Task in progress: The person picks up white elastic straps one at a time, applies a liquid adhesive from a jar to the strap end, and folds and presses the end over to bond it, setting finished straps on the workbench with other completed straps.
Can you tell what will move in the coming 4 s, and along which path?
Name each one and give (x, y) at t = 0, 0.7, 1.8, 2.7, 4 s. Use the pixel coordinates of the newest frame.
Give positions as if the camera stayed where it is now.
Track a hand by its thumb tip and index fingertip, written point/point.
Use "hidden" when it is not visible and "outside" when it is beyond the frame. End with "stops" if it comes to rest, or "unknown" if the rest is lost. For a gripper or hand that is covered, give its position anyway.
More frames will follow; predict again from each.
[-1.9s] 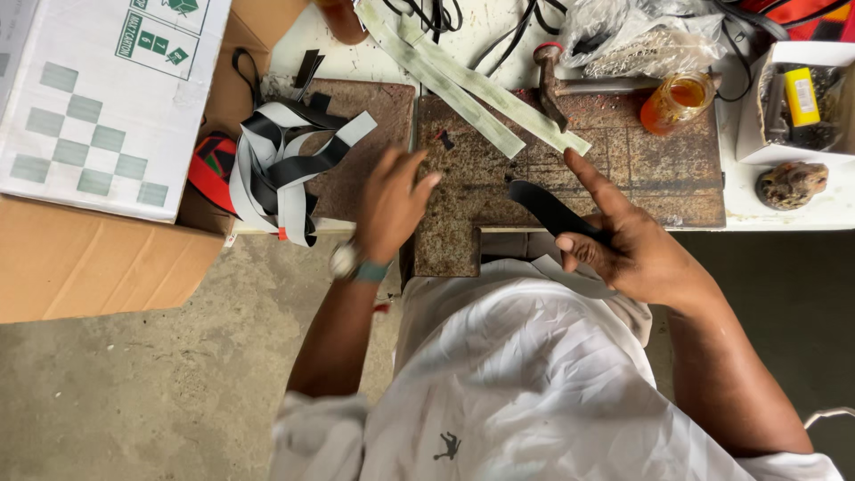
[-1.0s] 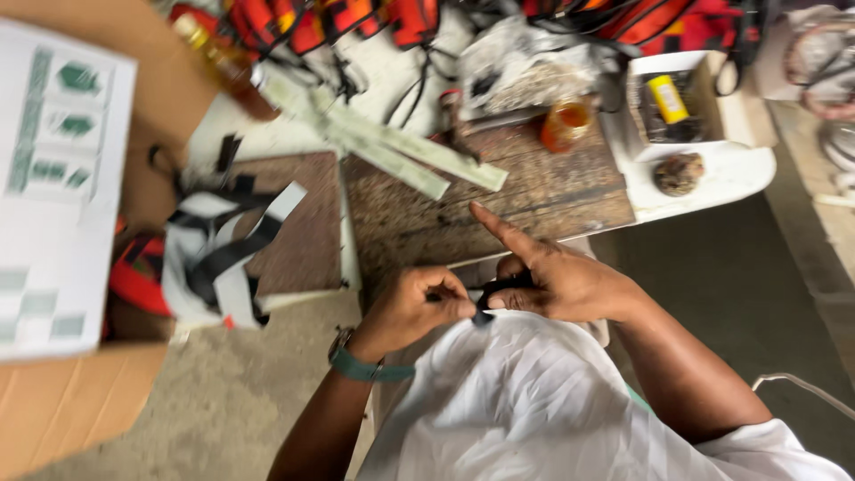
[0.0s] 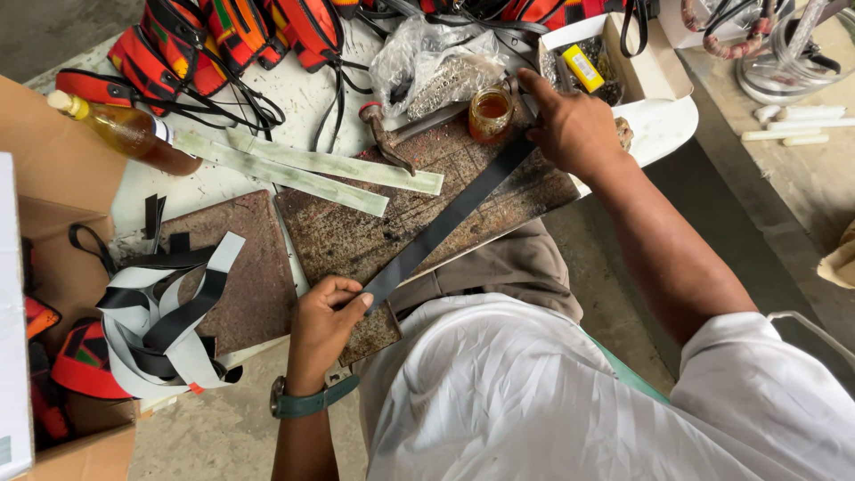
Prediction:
white strap with black backing: (448, 220) (400, 272) (451, 233) (454, 206) (445, 219)
left hand: (369, 297)/(362, 288) (312, 293)/(309, 291) (314, 310)/(312, 300) (366, 290)/(358, 285) (354, 297)/(351, 286)
right hand: (530, 139)/(527, 66) (478, 262)/(439, 201) (577, 155)/(557, 96) (536, 121)/(547, 41) (585, 199)/(541, 113)

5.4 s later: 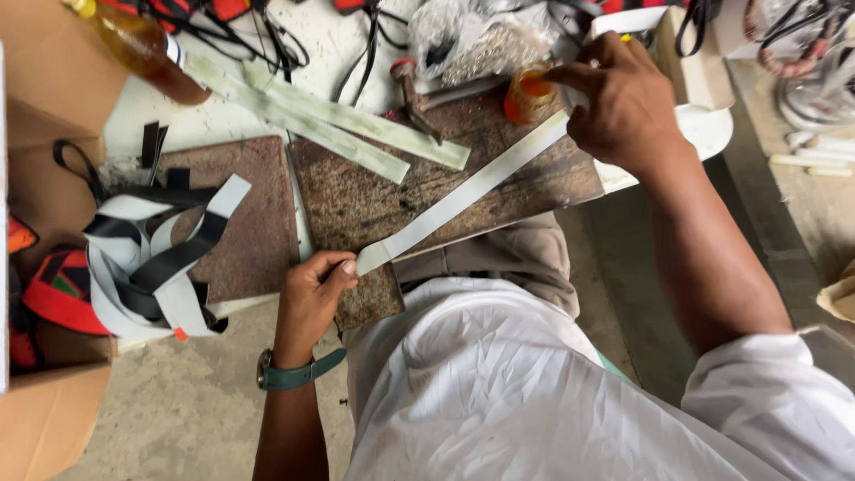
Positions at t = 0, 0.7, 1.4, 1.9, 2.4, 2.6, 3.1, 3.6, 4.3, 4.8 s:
left hand: (353, 265)/(354, 258) (355, 270)/(347, 257) (354, 264)/(344, 265) (350, 271)/(340, 272) (365, 279)/(340, 264) (365, 280)/(346, 266) (361, 279)/(343, 264) (362, 278)/(346, 263) (350, 272)/(342, 264) (349, 276)/(342, 264)
right hand: (574, 108)/(541, 76) (608, 149)/(572, 109) (470, 287)/(436, 207) (440, 317)/(393, 240) (447, 308)/(398, 240) (457, 258)/(426, 210) (519, 226)/(489, 167) (585, 171)/(561, 118) (608, 108)/(584, 79) (581, 83)/(534, 83)

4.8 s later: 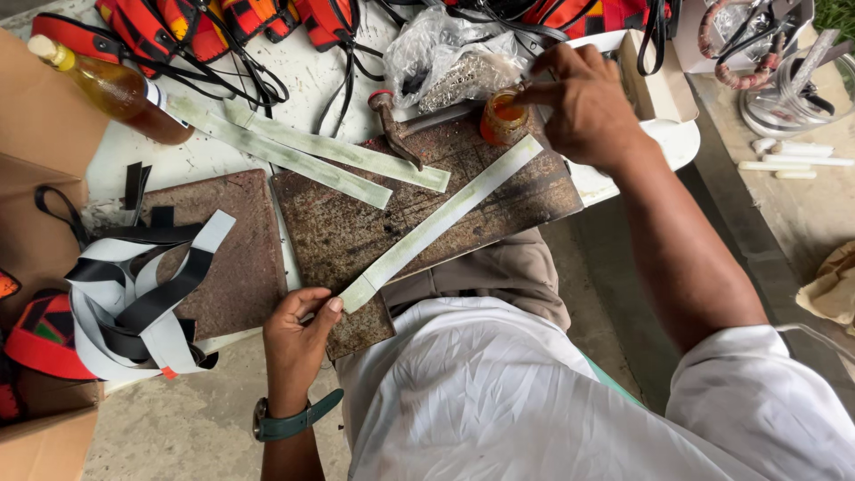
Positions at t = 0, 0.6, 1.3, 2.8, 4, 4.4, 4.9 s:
right hand: (551, 105)/(506, 107) (561, 219)/(537, 151) (531, 252)/(496, 170) (509, 265)/(498, 183) (431, 337)/(390, 285) (433, 288)/(391, 250) (562, 200)/(535, 147)

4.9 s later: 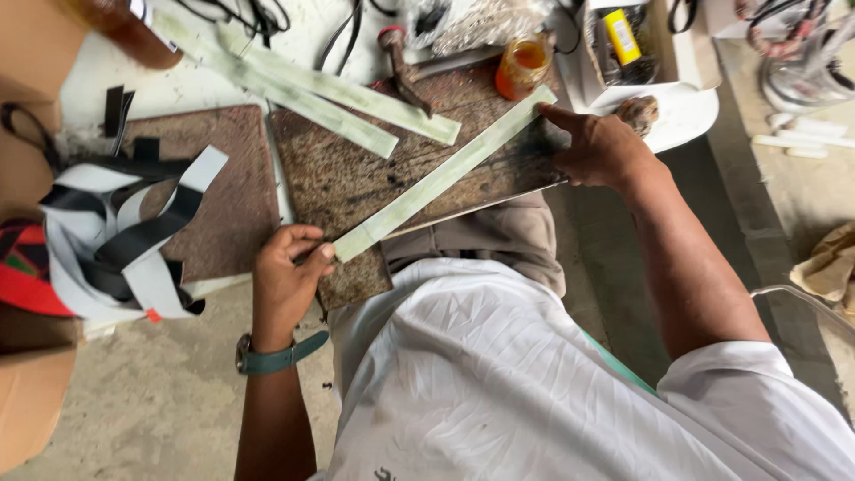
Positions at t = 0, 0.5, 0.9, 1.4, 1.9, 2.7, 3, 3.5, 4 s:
white strap with black backing: (445, 174) (445, 173) (450, 170) (328, 165) (245, 121) (230, 115) stops
white strap with black backing: (154, 230) (154, 230) (154, 230) (154, 230) (154, 230) (457, 117) (494, 165) (463, 217) (483, 235)
small red tape piece: hidden hidden hidden hidden hidden (373, 215) (366, 220) (427, 154) (444, 182)
left hand: (329, 247)/(320, 235) (329, 245)/(320, 233) (336, 247)/(333, 239) (154, 130)/(156, 122) (132, 86)/(76, 42) (371, 187)/(369, 189) (378, 230)/(381, 225) (403, 165)/(390, 148) (434, 184)/(434, 163)
right hand: (574, 163)/(550, 105) (553, 165)/(531, 102) (503, 204)/(451, 158) (502, 194)/(488, 134) (472, 206)/(458, 151) (553, 58)/outside (595, 125)/(622, 43) (453, 180)/(464, 93) (456, 201)/(478, 91)

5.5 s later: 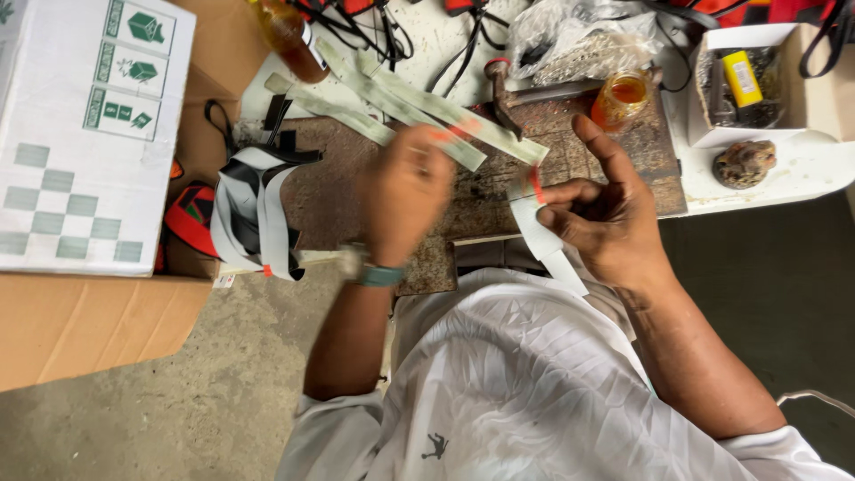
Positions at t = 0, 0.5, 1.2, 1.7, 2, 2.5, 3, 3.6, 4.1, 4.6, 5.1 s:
white strap with black backing: (545, 247) (550, 242) (551, 241) (536, 245) (542, 242) (544, 245) (548, 245) (516, 258) (521, 253) (517, 259) (544, 267)
small red tape piece: (537, 184) (539, 165) (532, 191) (523, 186) (521, 191) (515, 192) (509, 202) (469, 235) (439, 261) (428, 249) (442, 245)
left hand: (437, 132)/(436, 126) (513, 197)/(524, 174) (428, 223)/(426, 228) (511, 209)/(514, 195) (517, 190)/(516, 185) (510, 195)/(496, 197) (333, 302)/(323, 314) (451, 234)/(454, 227) (414, 286)/(402, 250) (395, 239)/(384, 205) (422, 234)/(423, 240)
right hand: (542, 212)/(583, 119) (535, 201)/(593, 105) (549, 215)/(607, 106) (526, 214)/(597, 108) (533, 205)/(591, 103) (534, 217)/(580, 110) (555, 229)/(564, 131) (549, 263)/(513, 166) (543, 256)/(518, 166) (547, 261)/(522, 168) (528, 225)/(527, 153)

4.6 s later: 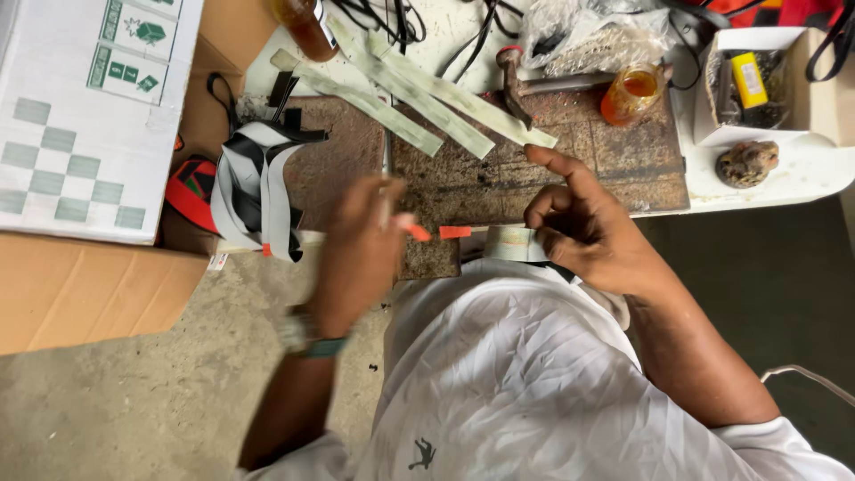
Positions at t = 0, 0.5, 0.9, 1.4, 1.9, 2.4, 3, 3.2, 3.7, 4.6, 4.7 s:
white strap with black backing: (524, 246) (549, 255) (543, 257) (523, 256) (503, 256) (510, 243) (526, 251) (554, 237) (550, 233) (573, 196) (573, 188)
small red tape piece: (436, 232) (447, 230) (456, 229) (463, 226) (468, 210) (482, 196) (419, 228) hidden hidden hidden hidden
left hand: (402, 221)/(394, 185) (429, 218)/(428, 224) (449, 228)/(446, 225) (463, 216)/(462, 221) (460, 192)/(449, 172) (462, 199)/(450, 170) (409, 241)/(415, 227) (342, 304)/(332, 311) (361, 340)/(345, 316) (459, 214)/(457, 208) (465, 202)/(456, 195)
right hand: (555, 248)/(536, 154) (537, 212)/(541, 139) (519, 225)/(536, 143) (471, 229)/(486, 158) (486, 216)/(508, 138) (496, 196)/(514, 135) (507, 213)/(505, 140) (528, 183)/(542, 114) (526, 175)/(542, 112) (683, 160)/(704, 87) (702, 118)/(704, 56)

